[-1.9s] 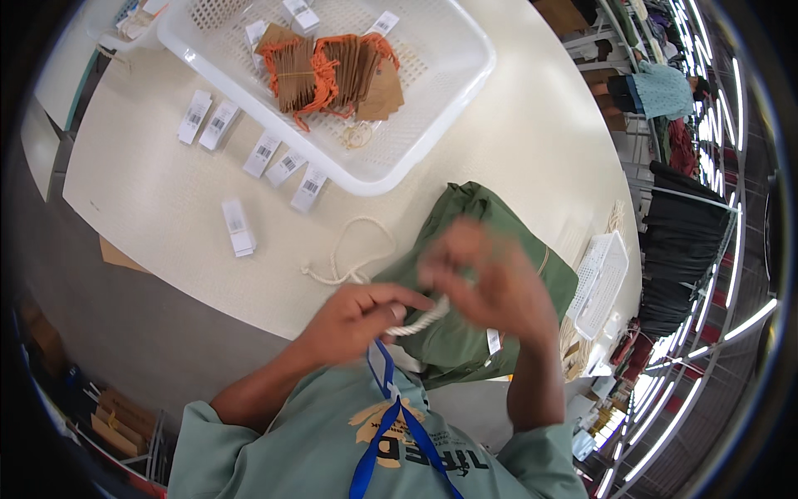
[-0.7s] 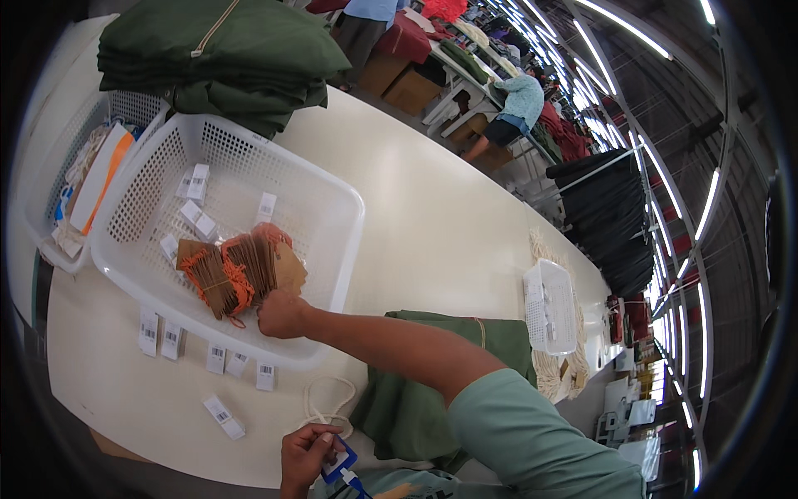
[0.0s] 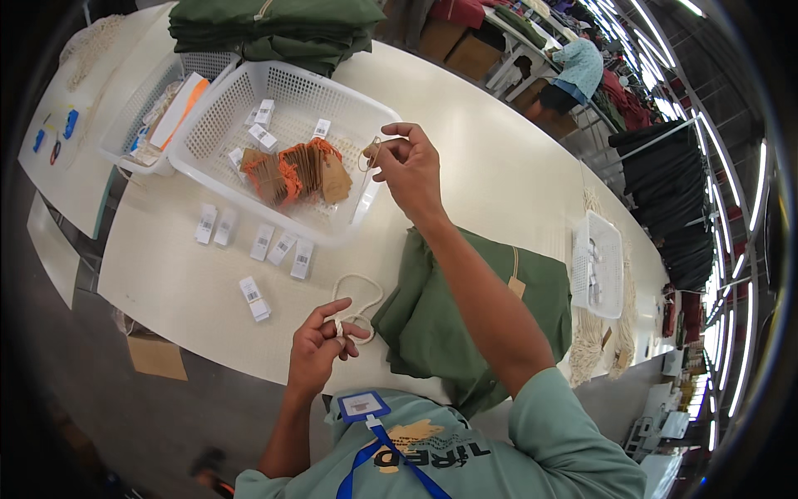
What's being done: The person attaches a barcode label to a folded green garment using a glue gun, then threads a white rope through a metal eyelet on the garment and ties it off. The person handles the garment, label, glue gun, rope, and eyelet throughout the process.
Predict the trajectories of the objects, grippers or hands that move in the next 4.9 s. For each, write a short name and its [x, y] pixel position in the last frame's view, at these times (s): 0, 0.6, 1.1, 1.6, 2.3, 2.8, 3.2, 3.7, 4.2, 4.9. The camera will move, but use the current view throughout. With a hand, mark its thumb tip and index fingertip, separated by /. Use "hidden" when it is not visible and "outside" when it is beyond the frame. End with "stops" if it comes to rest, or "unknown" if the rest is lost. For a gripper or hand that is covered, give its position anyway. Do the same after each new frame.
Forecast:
white rope drawstring: [353, 312] [365, 330] [374, 327] [357, 323] [385, 353] [456, 376] [474, 393] [498, 405] stops
long metal threading needle: [370, 160] [377, 177] [368, 184] [361, 190] [380, 315] [497, 380] [530, 384] [544, 399] [558, 398] [571, 391]
left hand: [343, 340]/[348, 302] [360, 353]/[361, 317] [371, 354]/[372, 316] [357, 352]/[355, 308] [365, 331]/[363, 276] [488, 390]/[498, 338] [512, 399]/[520, 359] [535, 391]/[535, 390] [536, 394]/[535, 390] [536, 397]/[541, 384]
right hand: [372, 149]/[381, 136] [391, 165]/[393, 130] [348, 185]/[328, 156] [355, 175]/[357, 145] [394, 319]/[372, 284] [499, 385]/[495, 375] [536, 382]/[527, 376] [545, 401]/[549, 398] [557, 397]/[566, 399] [584, 384]/[575, 380]

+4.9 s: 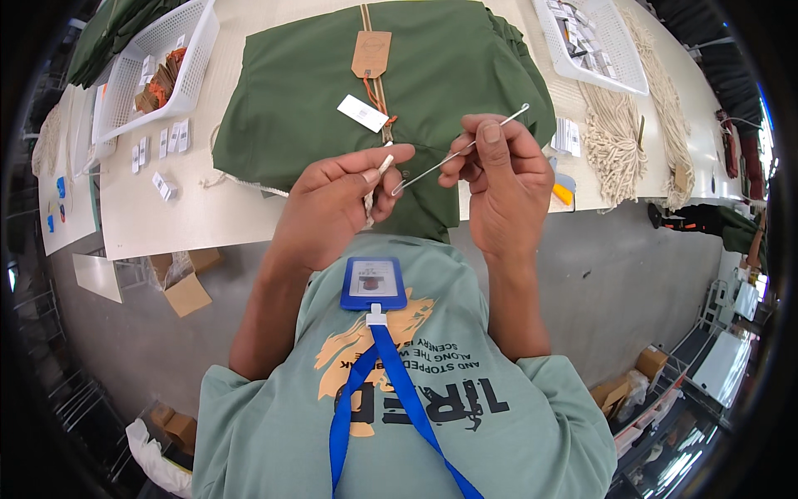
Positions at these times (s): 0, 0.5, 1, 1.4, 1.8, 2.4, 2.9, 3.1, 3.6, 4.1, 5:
white rope drawstring: [268, 190] [266, 195] [263, 204] [261, 210] [259, 216] [255, 221] [259, 222] [262, 219] [263, 219] [271, 216] [367, 230]
long metal threading needle: [461, 150] [430, 149] [425, 157] [421, 165] [418, 176] [413, 180] [432, 169] [417, 184] [405, 183] [408, 174] [411, 168]
left hand: [376, 171]/[407, 151] [371, 175]/[402, 155] [372, 186]/[405, 167] [375, 201]/[402, 176] [369, 208]/[398, 177] [370, 220]/[394, 183] [372, 227]/[395, 191] [372, 222]/[394, 183] [376, 222]/[395, 179] [375, 217]/[388, 177] [374, 204]/[382, 207]
right hand: [492, 126]/[466, 123] [450, 112]/[430, 122] [440, 120]/[424, 132] [435, 126]/[419, 138] [435, 137]/[417, 146] [424, 143]/[410, 151] [450, 126]/[434, 132] [429, 143]/[414, 150] [412, 142]/[402, 156] [414, 137]/[406, 148] [412, 131]/[406, 148]

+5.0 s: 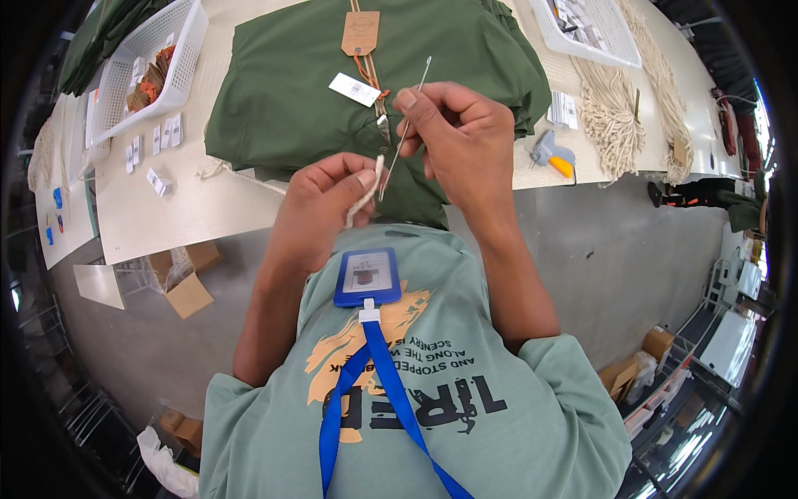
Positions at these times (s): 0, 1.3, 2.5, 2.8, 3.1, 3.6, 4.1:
white rope drawstring: [363, 200] [375, 188] [365, 182] [368, 180] [370, 180] [378, 169] [390, 169]
long metal threading needle: [405, 128] [409, 121] [400, 108] [399, 110] [401, 110] [405, 105] [413, 103]
left hand: [369, 172]/[377, 175] [373, 166]/[389, 156] [361, 161]/[378, 148] [365, 162]/[382, 150] [369, 162]/[381, 148] [370, 167]/[382, 152] [379, 177]/[393, 160]
right hand: [404, 90]/[399, 110] [414, 78]/[402, 93] [407, 65]/[396, 79] [403, 68]/[394, 84] [404, 68]/[393, 85] [409, 61]/[400, 77] [424, 51]/[408, 64]

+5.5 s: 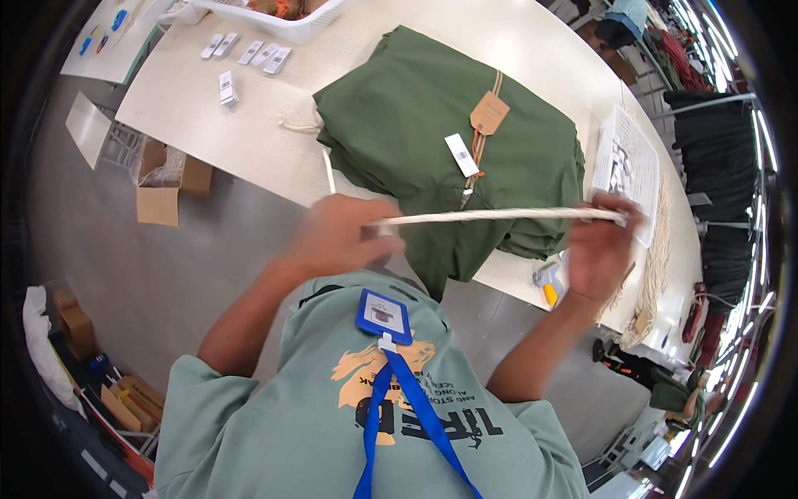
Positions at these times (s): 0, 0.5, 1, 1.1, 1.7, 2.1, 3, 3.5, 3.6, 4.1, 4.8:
white rope drawstring: [418, 220] [449, 214] [595, 109] [534, 119] [520, 127] [518, 126] [520, 123] [520, 123] [524, 111] [520, 112] [537, 106]
long metal threading needle: [617, 220] [638, 217] [653, 215] [582, 207] [514, 209] [503, 205] [482, 214] hidden hidden hidden hidden
left hand: [400, 237]/[399, 223] [327, 117]/[311, 128] [507, 110]/[497, 110] [481, 209]/[474, 213] [435, 250]/[421, 236] [458, 238]/[452, 231] [466, 233]/[466, 229] [461, 227]/[461, 225] [460, 227]/[461, 225] [427, 263]/[425, 261] [417, 270]/[414, 269]
right hand: [639, 217]/[624, 208] [726, 345]/[724, 338] [654, 224]/[655, 216] [575, 210]/[577, 204] [539, 211]/[545, 210] [524, 202]/[530, 201] [491, 213]/[489, 207] [480, 224]/[472, 221] [479, 227]/[468, 224] [469, 224]/[463, 217] [468, 240]/[468, 235]

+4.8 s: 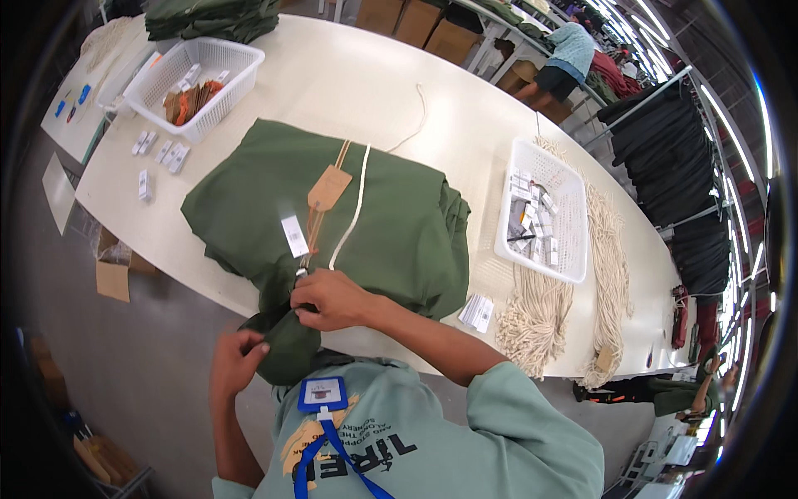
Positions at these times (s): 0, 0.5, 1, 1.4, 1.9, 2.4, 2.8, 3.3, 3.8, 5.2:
white rope drawstring: [365, 168] [362, 172] [361, 170] [362, 168] [361, 170] [361, 169] [363, 165] [359, 171] [346, 183] [371, 173]
folded green garment with tags: [327, 228] [325, 222] [323, 217] [321, 215] [320, 220] [319, 220] [321, 219] [317, 228] [303, 250] [332, 238]
left hand: [266, 346]/[266, 344] [286, 322]/[283, 316] [285, 322]/[283, 318] [286, 325]/[284, 321] [286, 319]/[283, 318] [296, 306]/[291, 300] [285, 309]/[283, 303] [243, 323]/[247, 313] [226, 329]/[230, 322] [257, 367]/[248, 355]
right hand: [304, 317]/[304, 312] [309, 304]/[303, 296] [312, 306]/[304, 295] [316, 304]/[309, 296] [316, 301]/[311, 295] [303, 311]/[298, 294] [309, 298]/[308, 286] [313, 294]/[302, 285] [326, 261]/[319, 249] [286, 287]/[297, 276]

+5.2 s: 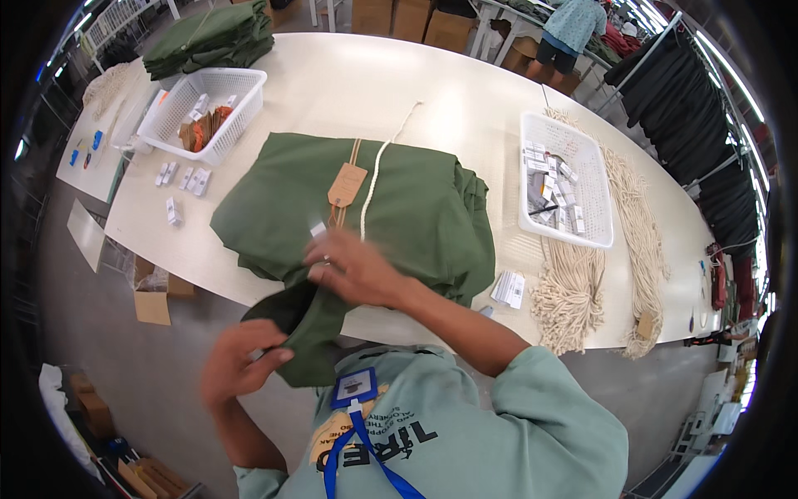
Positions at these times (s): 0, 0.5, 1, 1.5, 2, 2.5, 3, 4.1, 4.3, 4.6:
folded green garment with tags: [349, 225] [362, 228] [369, 220] [372, 220] [369, 217] [363, 216] [361, 216] stops
left hand: [290, 354]/[281, 344] [343, 314]/[342, 306] [339, 303]/[340, 299] [322, 295]/[328, 290] [305, 292]/[317, 289] [313, 288]/[324, 284] [317, 287]/[330, 282] [301, 290]/[311, 284] [317, 296]/[325, 285] [322, 307]/[328, 300]
right hand: [313, 278]/[324, 267] [368, 318]/[369, 304] [345, 300]/[357, 290] [352, 289]/[359, 283] [365, 305]/[380, 305] [348, 295]/[360, 295] [367, 297]/[383, 297] [381, 301]/[392, 300] [366, 301]/[376, 298] [348, 292]/[371, 294]

